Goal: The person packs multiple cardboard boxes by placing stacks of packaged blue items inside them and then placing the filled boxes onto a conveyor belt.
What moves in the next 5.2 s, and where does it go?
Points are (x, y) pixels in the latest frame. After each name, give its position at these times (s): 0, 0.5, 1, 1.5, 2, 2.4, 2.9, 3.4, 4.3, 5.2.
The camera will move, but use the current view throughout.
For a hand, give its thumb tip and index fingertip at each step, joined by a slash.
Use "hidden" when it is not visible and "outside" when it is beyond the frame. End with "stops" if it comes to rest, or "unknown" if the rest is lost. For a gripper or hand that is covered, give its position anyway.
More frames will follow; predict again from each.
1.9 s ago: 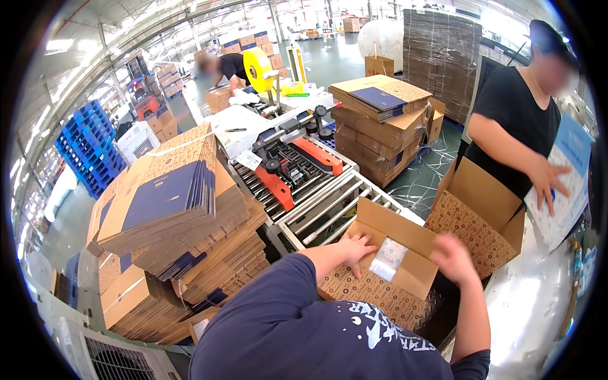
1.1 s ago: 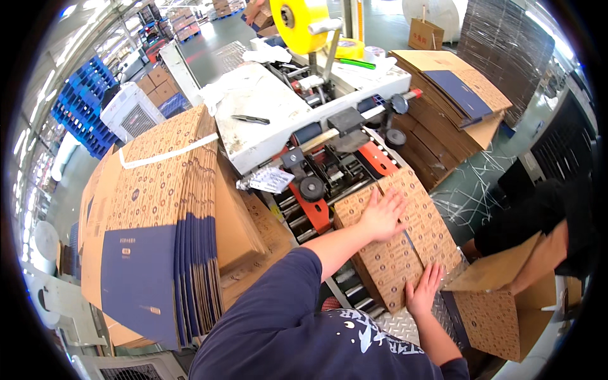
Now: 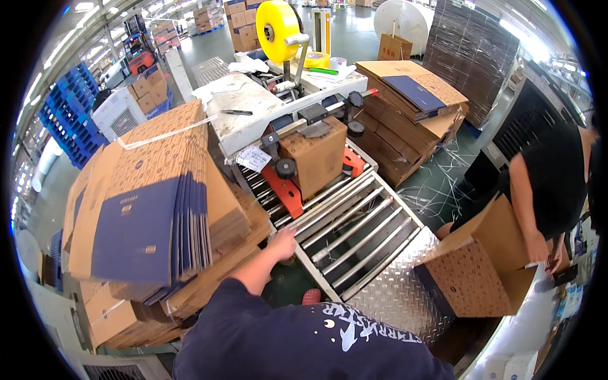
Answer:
patterned cardboard box with navy panel: (141, 199) (141, 199) (124, 203) (103, 269) outside (418, 350) (421, 296) (438, 279) (428, 298) (370, 292)
left hand: (296, 245)/(297, 235) (242, 278)/(241, 241) (165, 276)/(165, 259) unknown
right hand: (378, 332)/(378, 331) (389, 349)/(390, 346) (356, 362)/(359, 358) (377, 356)/(376, 350) outside outside/(456, 364) outside/(459, 358) (472, 350)/(477, 347) (496, 279)/(504, 277) (480, 333)/(471, 312)

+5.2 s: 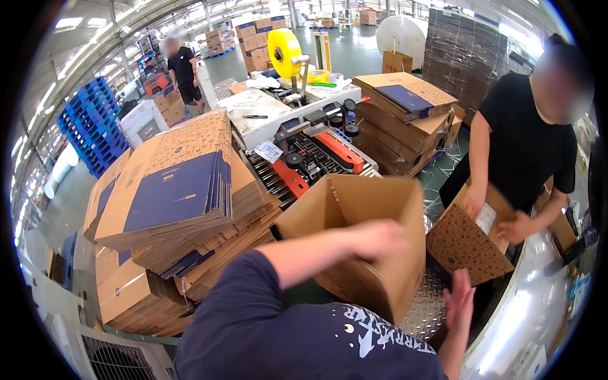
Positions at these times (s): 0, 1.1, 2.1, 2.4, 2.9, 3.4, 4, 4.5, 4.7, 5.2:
patterned cardboard box with navy panel: (359, 242) (381, 264) (406, 289) (419, 290) (413, 291) (419, 271) stops
blue and white tissue pack: hidden hidden (522, 348) (509, 336) (516, 349) (525, 344) (534, 330) (528, 328) (533, 330) (534, 328)
left hand: (398, 252)/(403, 247) (337, 230)/(344, 210) (379, 288)/(395, 253) (387, 294)/(402, 256) (490, 316)/(499, 305) (488, 339)/(491, 326) (506, 344)/(518, 318) (502, 347)/(510, 320) (506, 344)/(515, 320) (515, 319)/(513, 315)
right hand: (476, 286)/(465, 269) (424, 315)/(428, 298) (524, 331)/(535, 327) (519, 329)/(531, 321) (471, 376)/(484, 367) (499, 371)/(512, 359) (512, 364)/(526, 355) (547, 339)/(552, 335) (545, 344)/(547, 341) (519, 371)/(519, 365)

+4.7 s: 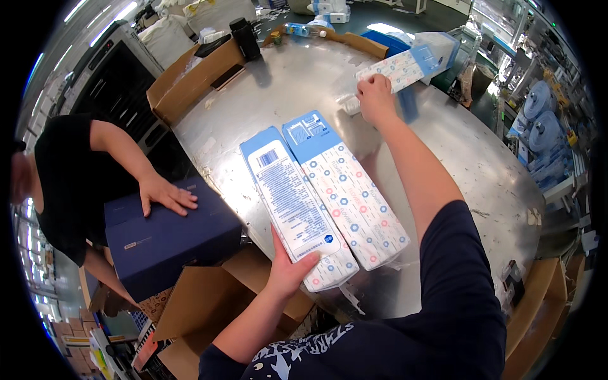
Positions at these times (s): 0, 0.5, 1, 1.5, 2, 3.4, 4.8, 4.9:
blue and white tissue pack: (296, 209) (297, 197) (279, 279) (156, 325) (228, 345) (259, 344) hidden hidden
blue and white tissue pack: (346, 190) (340, 186) (337, 241) (339, 228) (260, 346) hidden hidden hidden
blue and white tissue pack: (394, 73) (363, 149) (381, 193) (462, 147) hidden hidden hidden hidden
blue and white tissue pack: (439, 49) (439, 49) (439, 49) (439, 49) (439, 49) (364, 251) (289, 239) (283, 232)
blue and white tissue pack: hidden hidden hidden hidden hidden (452, 59) (402, 85) (391, 109)
left hand: (317, 254)/(283, 215) (284, 210)/(284, 196) (284, 287)/(279, 251) (244, 351)/(240, 330) (225, 333)/(227, 327) (288, 282)/(291, 237) (317, 243)/(306, 206) (312, 231)/(301, 199)
right hand: (359, 92)/(356, 87) (394, 163)/(382, 154) (415, 196)/(388, 196) (421, 252)/(383, 227) (306, 356)/(297, 332) (369, 191)/(357, 146) (377, 117)/(377, 99) (375, 163)/(373, 145)

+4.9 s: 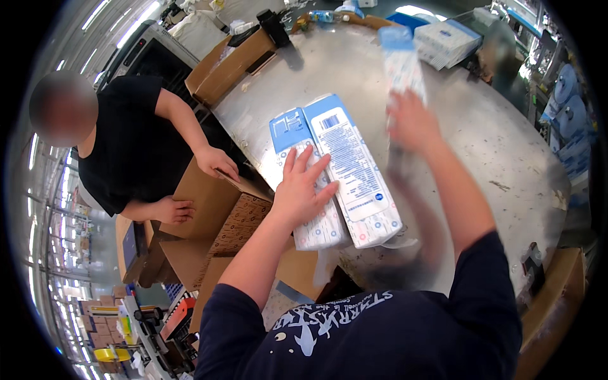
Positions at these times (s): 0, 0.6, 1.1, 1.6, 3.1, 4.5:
patterned cardboard box with navy panel: (266, 285) (266, 285) (266, 285) (266, 285) (266, 285) (261, 322)
blue and white tissue pack: (304, 180) (334, 222) (104, 285) (247, 303) (225, 311) (235, 319)
blue and white tissue pack: (351, 171) (376, 227) (211, 275) (262, 326) stops
blue and white tissue pack: (404, 78) (430, 231) (311, 335) (277, 348) stops
left hand: (332, 185)/(325, 157) (325, 265)/(313, 221) (160, 367)/(129, 323) (247, 317)/(236, 294) (228, 333)/(196, 317) (270, 353)/(258, 341)
right hand: (395, 130)/(392, 113) (426, 197)/(414, 190) (286, 309)/(280, 296) (465, 272)/(476, 255) (272, 299)/(268, 303) (270, 319)/(254, 310)

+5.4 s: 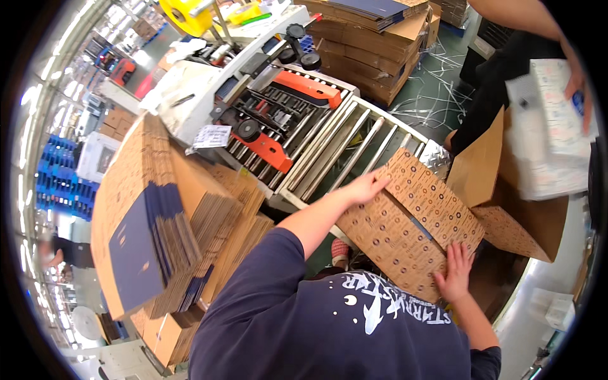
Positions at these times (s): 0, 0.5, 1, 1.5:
patterned cardboard box with navy panel: (413, 226) (305, 103) (275, 94) (270, 112)
left hand: (390, 181)/(388, 168) (327, 114)/(317, 91) (301, 120)/(291, 100) (291, 252)/(295, 238)
right hand: (435, 275)/(451, 247) (343, 136)/(349, 111) (347, 196)/(348, 186) (398, 277)/(399, 267)

